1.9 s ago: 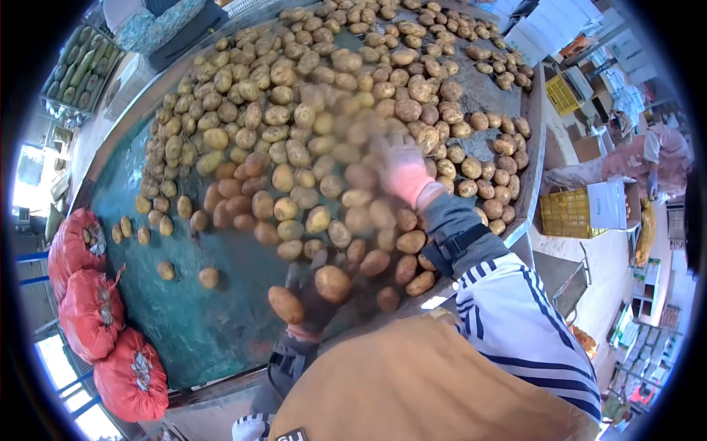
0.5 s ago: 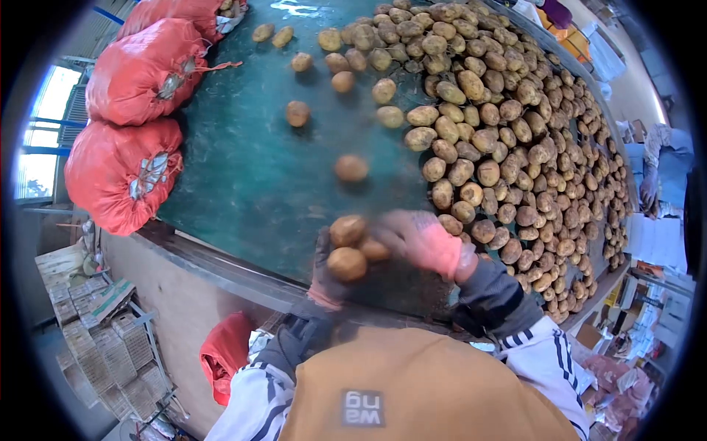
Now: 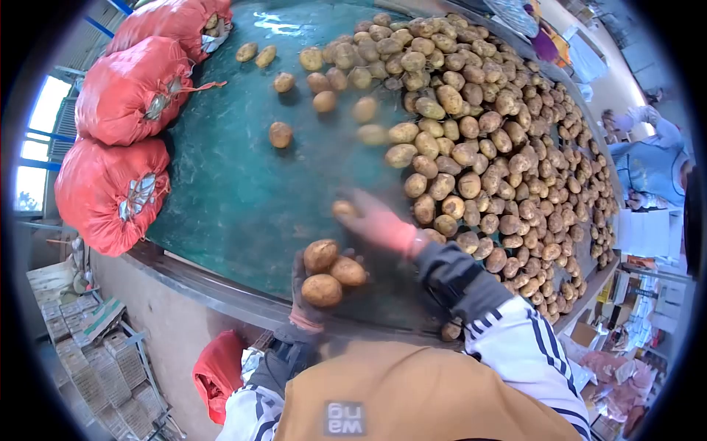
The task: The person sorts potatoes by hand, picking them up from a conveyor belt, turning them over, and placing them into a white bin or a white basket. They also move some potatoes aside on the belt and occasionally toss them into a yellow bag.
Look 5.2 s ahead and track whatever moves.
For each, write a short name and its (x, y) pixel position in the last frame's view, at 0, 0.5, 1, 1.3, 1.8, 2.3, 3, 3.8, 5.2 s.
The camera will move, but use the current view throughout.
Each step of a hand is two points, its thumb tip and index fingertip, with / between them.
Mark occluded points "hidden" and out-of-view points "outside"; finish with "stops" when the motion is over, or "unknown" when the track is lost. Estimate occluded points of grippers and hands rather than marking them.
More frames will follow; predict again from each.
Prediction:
handful of potatoes: (329, 272) (343, 276) (342, 278) (344, 278) (367, 256) (502, 356) outside hidden hidden
round brown potato: (345, 209) (361, 292) (357, 294) (358, 293) (384, 275) hidden hidden hidden hidden
mottled potato: hidden hidden hidden (436, 179) (443, 228) (492, 357) hidden hidden hidden
left hand: (296, 257)/(324, 247) (304, 252)/(329, 242) (305, 253)/(329, 244) (309, 253)/(331, 245) (350, 239)/(368, 227) (528, 358)/(530, 341) outside (448, 318)/(459, 310) (439, 146)/(434, 124)
right hand: (341, 216)/(339, 192) (386, 166)/(388, 148) (434, 243)/(436, 211) (434, 191)/(427, 169) (456, 227)/(434, 215) (525, 351)/(522, 329) outside (488, 414)/(491, 401) (559, 282)/(569, 275)

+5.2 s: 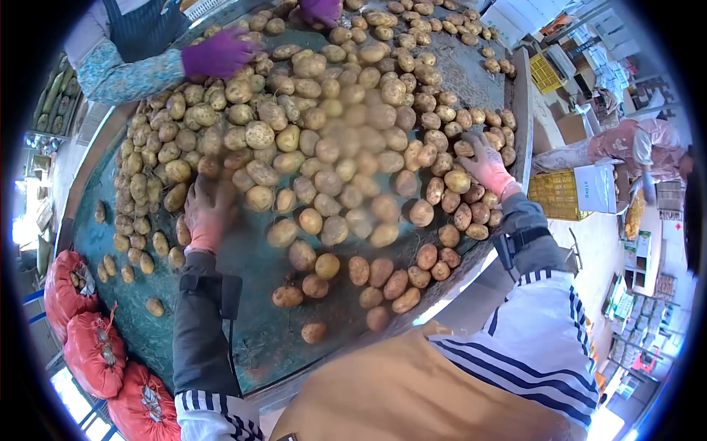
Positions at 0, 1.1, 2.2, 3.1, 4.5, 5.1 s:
pale oval potato: (464, 149) (352, 271) (469, 299) hidden hidden hidden
handful of potatoes: hidden hidden hidden hidden (242, 309) (217, 326)
left hand: (220, 197)/(204, 185) (346, 296)/(340, 262) (273, 259)/(246, 236) (252, 269)/(231, 249) (219, 311)/(238, 293) (200, 331)/(212, 315)
right hand: (459, 157)/(466, 136) (356, 246)/(351, 241) (466, 277)/(462, 259) (318, 222)/(312, 190) (201, 173)/(193, 157) (213, 287)/(199, 269)

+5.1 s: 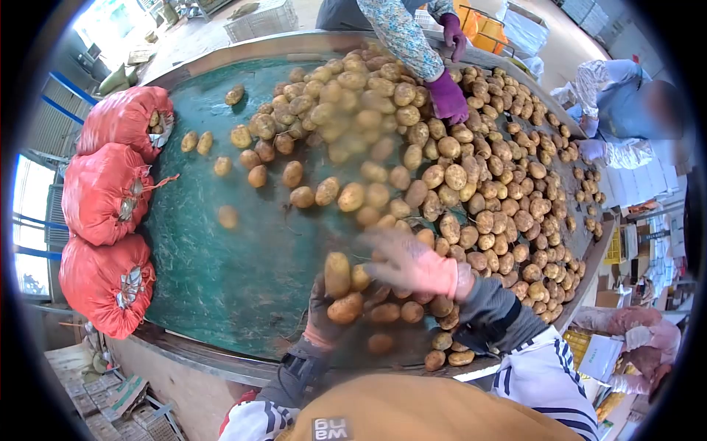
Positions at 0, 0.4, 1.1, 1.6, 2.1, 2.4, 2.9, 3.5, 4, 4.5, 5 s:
handful of potatoes: (344, 287) (319, 279) (401, 295) (535, 368) outside outside hidden hidden hidden hidden hidden
left hand: (315, 280)/(348, 274) (311, 269)/(310, 259) (408, 305)/(408, 287) (533, 384)/(540, 360) outside/(519, 436) (510, 421)/(508, 409) (436, 360)/(438, 348) (330, 317)/(328, 300) (392, 265)/(378, 239) (406, 285)/(411, 269) (383, 290)/(379, 274)
right hand: (375, 254)/(369, 230) (345, 149)/(343, 128) (427, 295)/(415, 266) (547, 371)/(547, 351) outside outside (523, 392)/(531, 381) (461, 339)/(462, 328) (530, 247)/(531, 240) (462, 180)/(445, 175) (428, 298)/(427, 272)

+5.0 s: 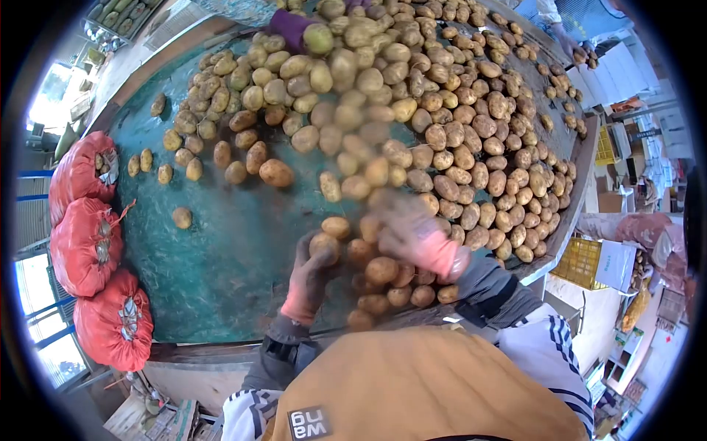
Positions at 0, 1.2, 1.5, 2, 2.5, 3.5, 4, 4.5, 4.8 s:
pair of potatoes: (329, 238) (371, 267) (383, 270) (389, 292) (516, 332) hidden hidden hidden hidden
yellowish potato: hidden hidden hidden hidden hidden (463, 278) (487, 362) outside hidden
left hand: (328, 242)/(323, 225) (336, 279)/(333, 269) (352, 281)/(352, 269) (369, 290)/(372, 277) (340, 299)/(346, 288) (372, 306)/(383, 291) (434, 205)/(435, 181) (472, 209)/(471, 177) (497, 365)/(523, 360)
right hand: (385, 238)/(376, 209) (372, 264)/(358, 256) (395, 245)/(374, 263) (420, 259)/(389, 263) (519, 326)/(512, 320) (469, 285)/(460, 266) (496, 362)/(489, 353) outside/(479, 440) (513, 381)/(503, 363)

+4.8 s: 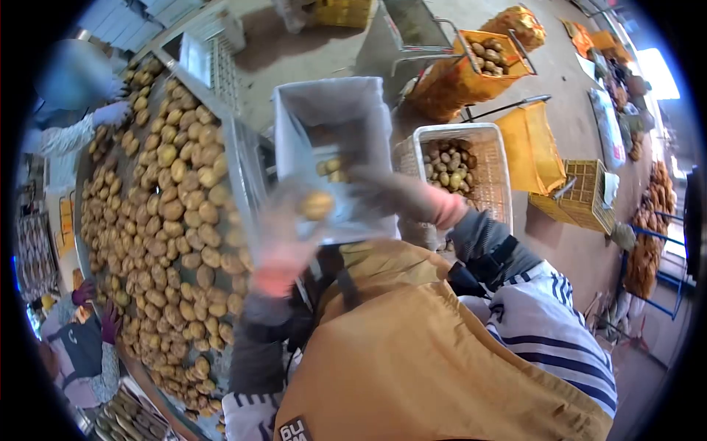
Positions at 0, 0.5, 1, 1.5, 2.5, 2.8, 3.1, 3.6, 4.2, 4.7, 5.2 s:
pale oval potato: hidden hidden hidden hidden (179, 343) (207, 353) (214, 355) (282, 196) hidden hidden hidden
tan potato: hidden hidden hidden hidden hidden hidden hidden hidden (193, 353) (195, 338) (210, 323)
left hand: (325, 222)/(313, 185) (228, 339)/(212, 330) (248, 356)/(234, 357) (201, 345)/(185, 350) (178, 351)/(172, 346) (197, 355)/(192, 346) (211, 359)/(208, 347) (207, 355)/(203, 355) (202, 366)/(201, 350) (210, 353)/(207, 334) (229, 330)/(226, 316)
right hand: (374, 177)/(354, 184) (425, 156)/(432, 146) (213, 248)/(189, 252) (169, 176)/(146, 170) (174, 334)/(179, 334) (200, 350)/(216, 353) (215, 363)/(220, 361) (270, 200)/(273, 185) (190, 352)/(177, 346) (201, 355)/(179, 344) (219, 332)/(208, 322)

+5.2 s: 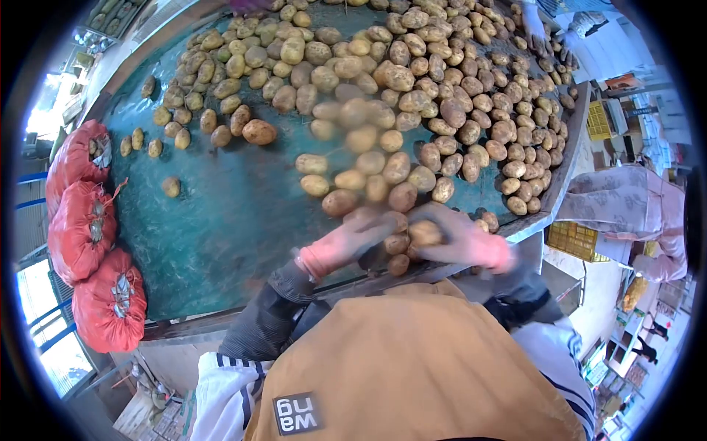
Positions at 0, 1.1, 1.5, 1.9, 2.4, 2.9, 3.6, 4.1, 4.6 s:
tan potato: hidden (346, 138) (353, 173) (494, 275) hidden hidden hidden hidden hidden
handful of potatoes: hidden hidden hidden hidden hidden (334, 185) (256, 225) (230, 228) (254, 225)
left hand: (355, 207)/(378, 206) (312, 193)/(307, 168) (349, 198)/(350, 170) (336, 188)/(326, 164) (321, 178)/(326, 165) (306, 194)/(322, 182) (242, 208)/(250, 207) (219, 213)/(229, 210) (243, 218)/(261, 200)
right hand: (421, 253)/(413, 219) (354, 117)/(341, 126) (374, 168)/(357, 160) (485, 264)/(473, 251) (361, 121)/(361, 94) (330, 121)/(318, 109) (252, 151)/(251, 124) (244, 129)/(234, 121) (261, 211)/(252, 188)

